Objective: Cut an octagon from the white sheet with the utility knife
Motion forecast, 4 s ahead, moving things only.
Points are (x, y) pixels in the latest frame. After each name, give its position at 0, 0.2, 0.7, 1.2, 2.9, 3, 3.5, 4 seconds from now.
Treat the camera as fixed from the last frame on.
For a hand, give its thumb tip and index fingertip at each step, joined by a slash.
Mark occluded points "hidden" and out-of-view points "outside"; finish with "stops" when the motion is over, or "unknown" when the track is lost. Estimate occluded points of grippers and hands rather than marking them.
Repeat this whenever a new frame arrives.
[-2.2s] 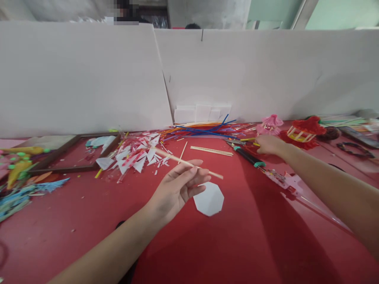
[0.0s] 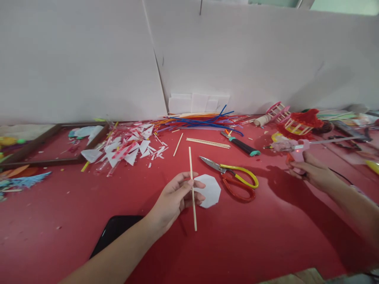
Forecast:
long wooden stick: (193, 189) (194, 189) (194, 190) (195, 190) (190, 211) (193, 212) (199, 183) (199, 183)
pink hot glue gun: hidden (285, 154) (282, 159) (278, 161) (275, 157) (273, 157) (267, 170) (259, 170)
left hand: (197, 180)/(196, 178) (198, 180)/(197, 178) (198, 180)/(197, 178) (200, 180)/(199, 180) (200, 201)/(198, 189) (213, 201)/(211, 192) (247, 181)/(246, 177) (247, 182)/(244, 178)

